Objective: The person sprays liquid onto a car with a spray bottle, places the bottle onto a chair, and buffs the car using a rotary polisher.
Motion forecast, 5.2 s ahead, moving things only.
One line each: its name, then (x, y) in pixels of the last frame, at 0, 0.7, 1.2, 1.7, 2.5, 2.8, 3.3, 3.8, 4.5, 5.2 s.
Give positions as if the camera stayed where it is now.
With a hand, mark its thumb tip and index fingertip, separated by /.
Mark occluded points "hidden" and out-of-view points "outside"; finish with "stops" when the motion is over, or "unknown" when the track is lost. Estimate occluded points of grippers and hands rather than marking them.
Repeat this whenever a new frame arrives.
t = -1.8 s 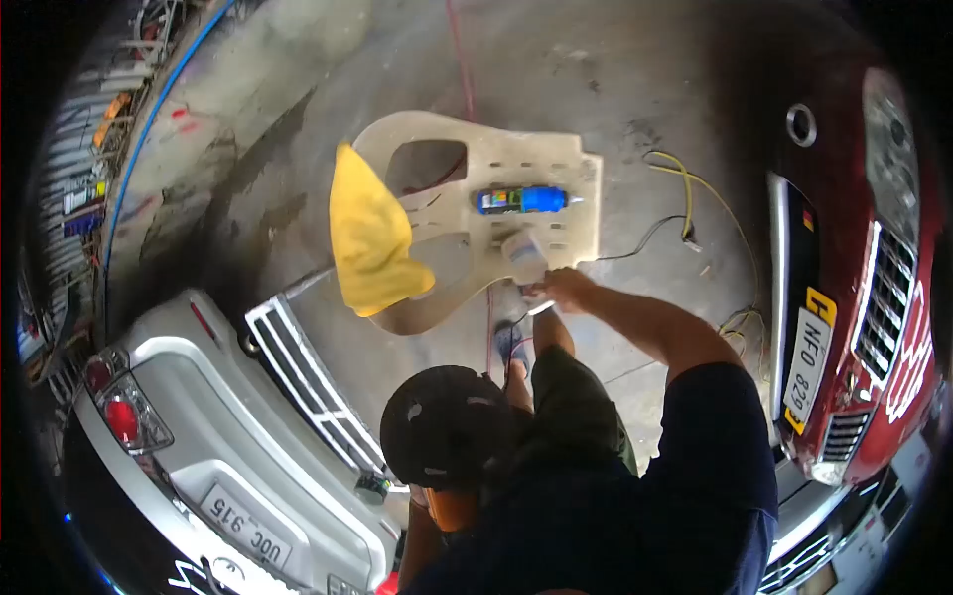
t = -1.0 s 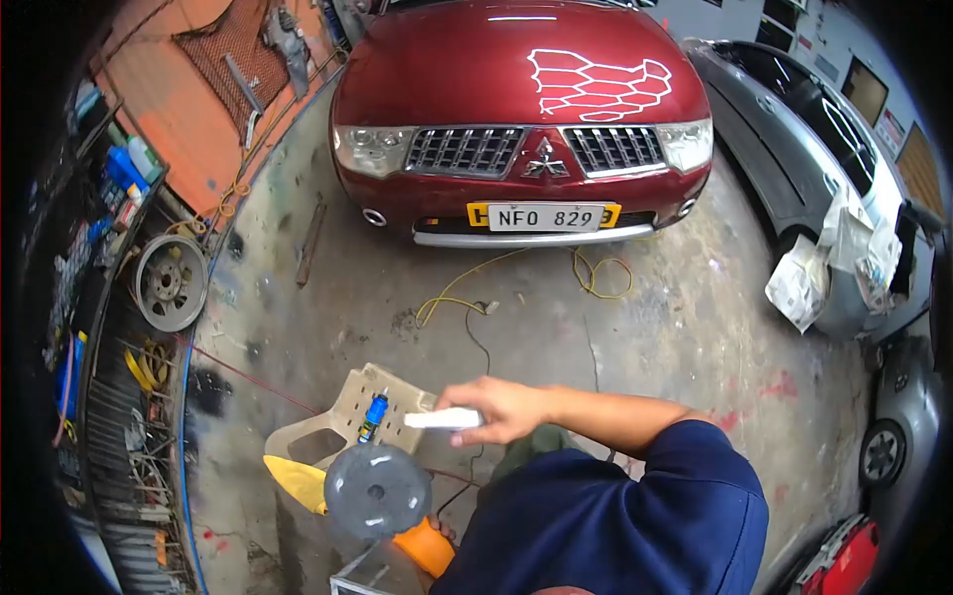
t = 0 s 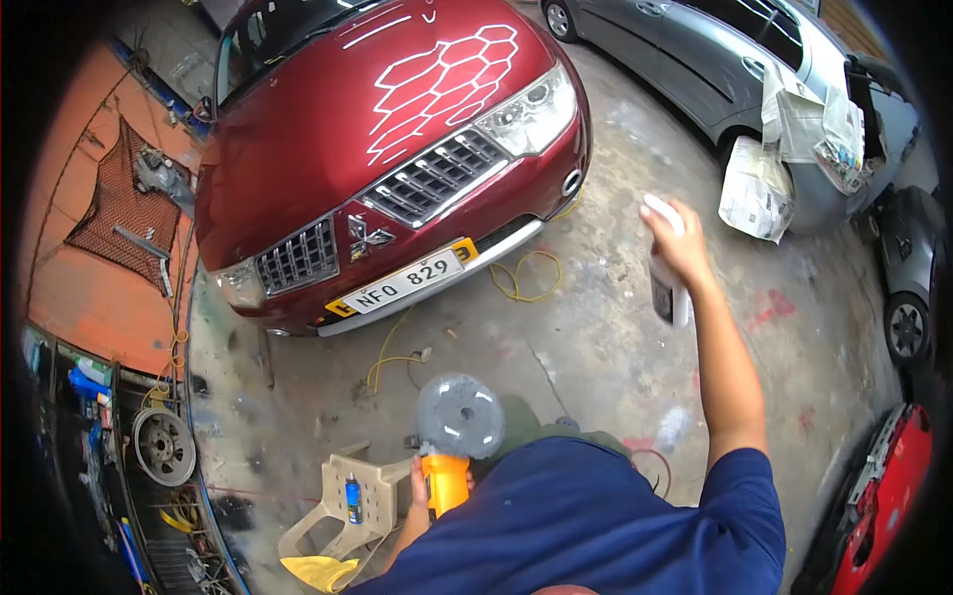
white spray bottle: (667, 277) (552, 67) (549, 36) outside outside outside outside (570, 81) (473, 208) (393, 478)
orange and black rotary polisher: (447, 463) hidden hidden hidden hidden hidden hidden hidden hidden (610, 454)
right hand: (640, 213)/(651, 218) (515, 33)/(523, 41) (500, 16)/(509, 21) outside outside outside outside (537, 52)/(537, 59) (471, 200)/(453, 206) (380, 483)/(375, 488)

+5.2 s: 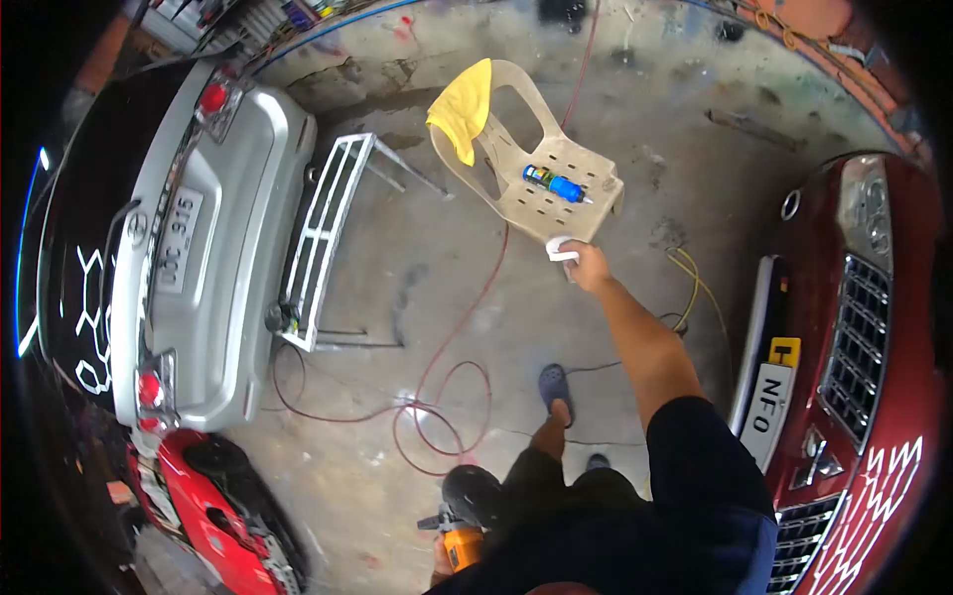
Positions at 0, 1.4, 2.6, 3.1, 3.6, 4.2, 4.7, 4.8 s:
white spray bottle: (567, 259) (549, 195) stops
orange and black rotary polisher: (463, 534) outside hidden hidden hidden hidden hidden hidden
left hand: (440, 521)/(476, 522) outside unknown
right hand: (566, 260)/(561, 248) outside outside unknown

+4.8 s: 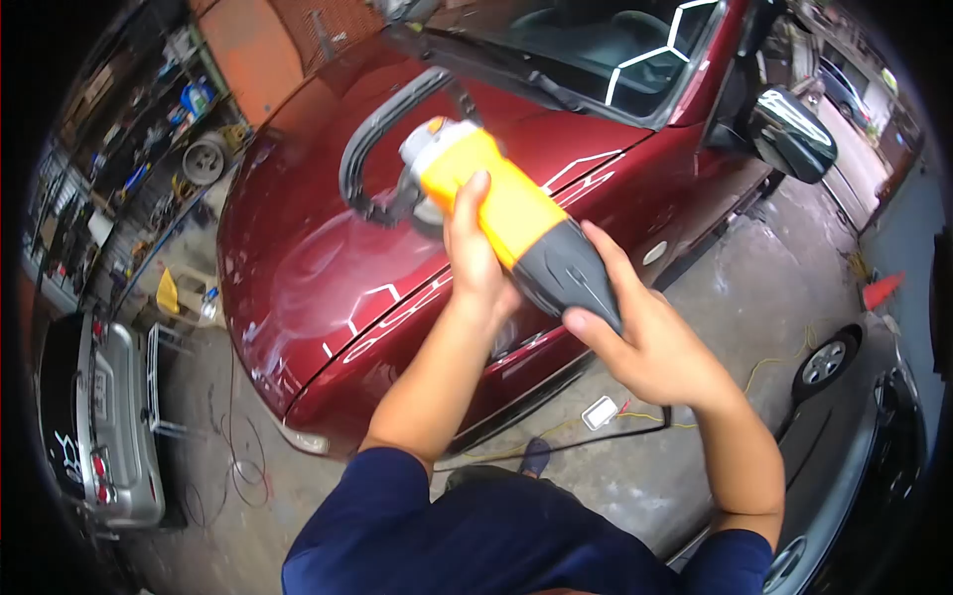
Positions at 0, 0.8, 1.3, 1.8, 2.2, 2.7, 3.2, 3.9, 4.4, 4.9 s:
orange and black rotary polisher: (484, 193) (637, 136) (497, 189) (308, 366) (281, 437) (248, 472) (250, 445) (207, 388) (212, 376) (231, 435)
left hand: (484, 171)/(508, 165) (643, 113)/(653, 124) (504, 157)/(537, 163) (296, 354)/(337, 339) (262, 428)/(298, 419) (235, 463)/(263, 459) (230, 458)/(251, 444) (192, 391)/(210, 386) (195, 384)/(216, 382) (214, 446)/(231, 425)
right hand: (575, 320)/(593, 228) (704, 223)/(689, 239) (530, 310)/(554, 293) (334, 486)/(380, 437) (314, 528)/(345, 495) (277, 532)/(298, 509) (253, 492)/(280, 485) (211, 425)/(227, 425) (204, 412)/(221, 418) (220, 449)/(242, 469)

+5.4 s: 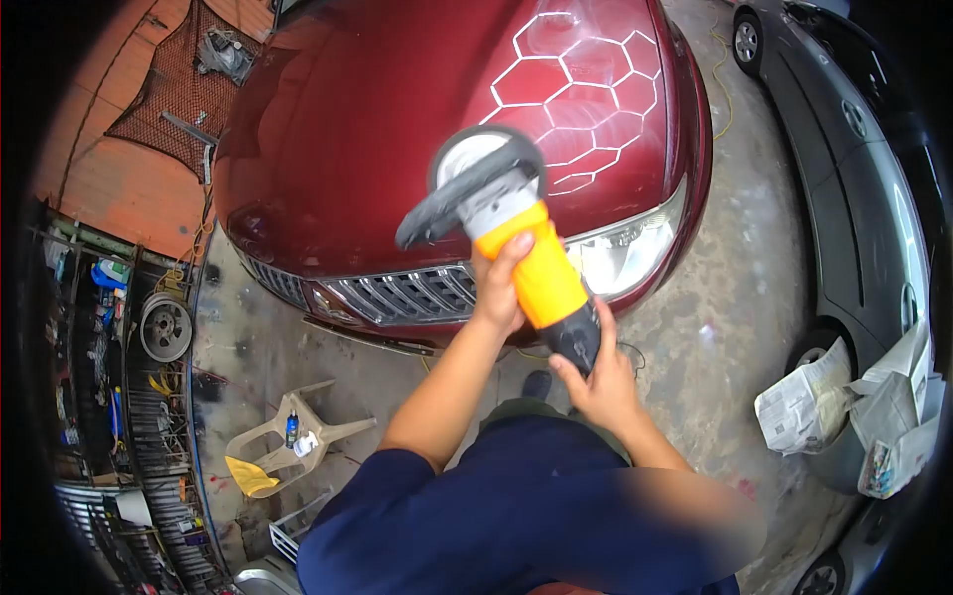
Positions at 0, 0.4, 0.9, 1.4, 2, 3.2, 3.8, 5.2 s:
orange and black rotary polisher: (521, 245) (534, 168) (610, 6) (606, 64) (505, 221) (680, 96) (719, 122) (591, 252)
left hand: (526, 238)/(539, 212) (543, 152)/(547, 141) outside/(494, 13) (496, 12)/(505, 56) (382, 257)/(416, 265) (596, 48)/(589, 90) (661, 64)/(639, 98) (502, 271)/(494, 249)
right hand: (555, 361)/(605, 295) (591, 293)/(633, 219) (673, 62)/(684, 50) (672, 174)/(686, 109) (599, 330)/(609, 239) (751, 180)/(739, 157) (770, 220)/(759, 191) (632, 355)/(657, 301)

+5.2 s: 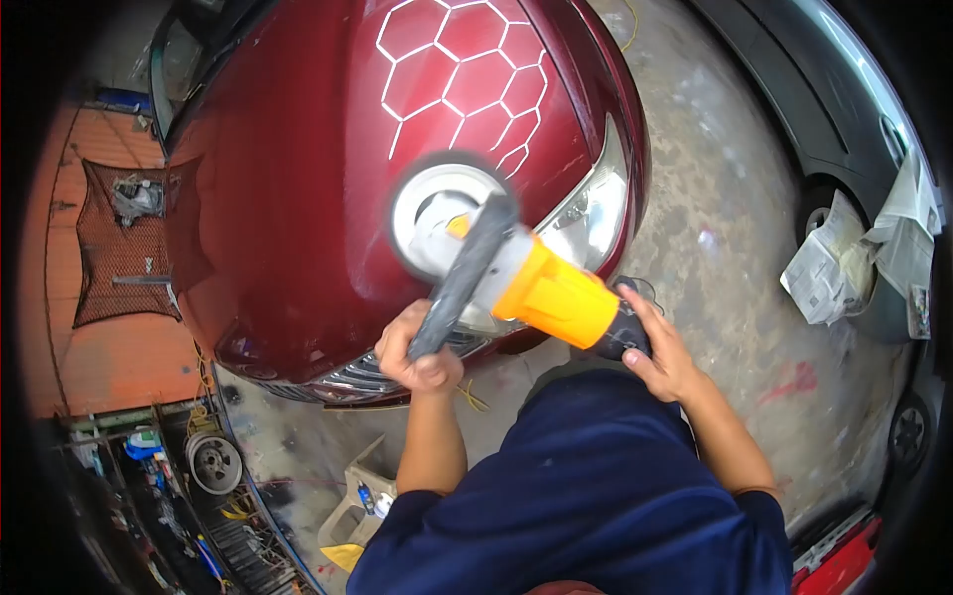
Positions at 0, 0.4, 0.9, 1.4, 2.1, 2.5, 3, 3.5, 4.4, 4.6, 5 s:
orange and black rotary polisher: (529, 280) (620, 243) (485, 357) (444, 379) (389, 170) outside outside (358, 183) outside outside outside
left hand: (432, 372)/(428, 325) (625, 277)/(569, 259) (439, 442)/(425, 410) (383, 464)/(394, 431) (261, 193)/(310, 227) outside outside/(292, 17) (236, 242)/(295, 270) outside/(301, 28) outside outside
right hand: (621, 358)/(628, 286) (626, 362)/(663, 309) (550, 414)/(567, 345) (531, 428)/(530, 358) (549, 264)/(536, 152) outside outside (542, 233)/(496, 124) outside outside outside

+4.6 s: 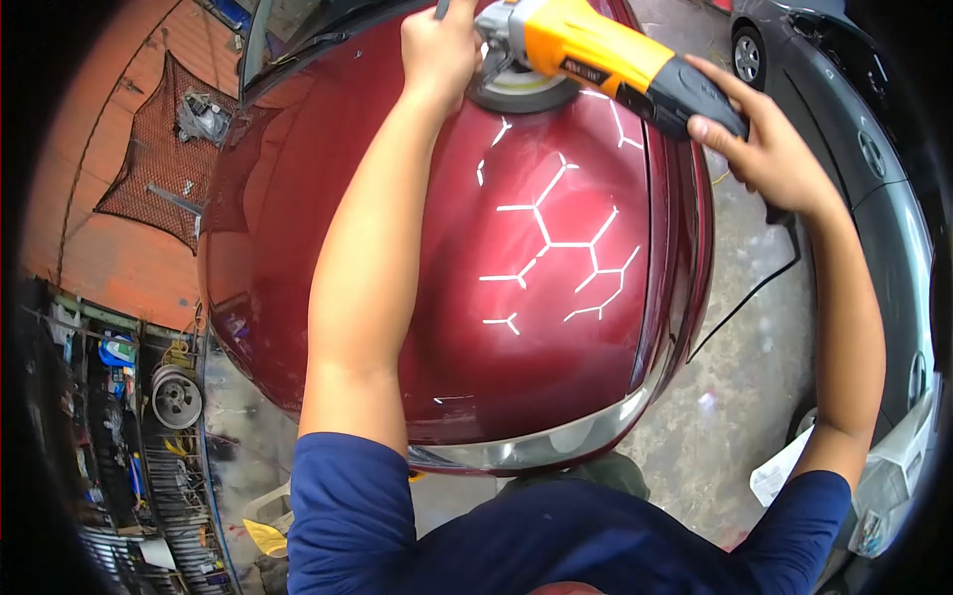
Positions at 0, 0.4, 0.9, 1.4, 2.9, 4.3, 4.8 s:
orange and black rotary polisher: (584, 48) (598, 61) (532, 341) (434, 487) (609, 480) (468, 512) (600, 491)
left hand: outside/(466, 31) outside/(496, 15) (370, 224)/(376, 295) (328, 459)/(344, 468) (594, 560)/(551, 543) (417, 560)/(398, 525) (582, 545)/(537, 525)
right hand: (690, 129)/(686, 64) (692, 121)/(686, 68) (624, 417)/(655, 326) (534, 529)/(539, 495) (577, 541)/(619, 507) (486, 554)/(525, 521) (560, 541)/(608, 511)

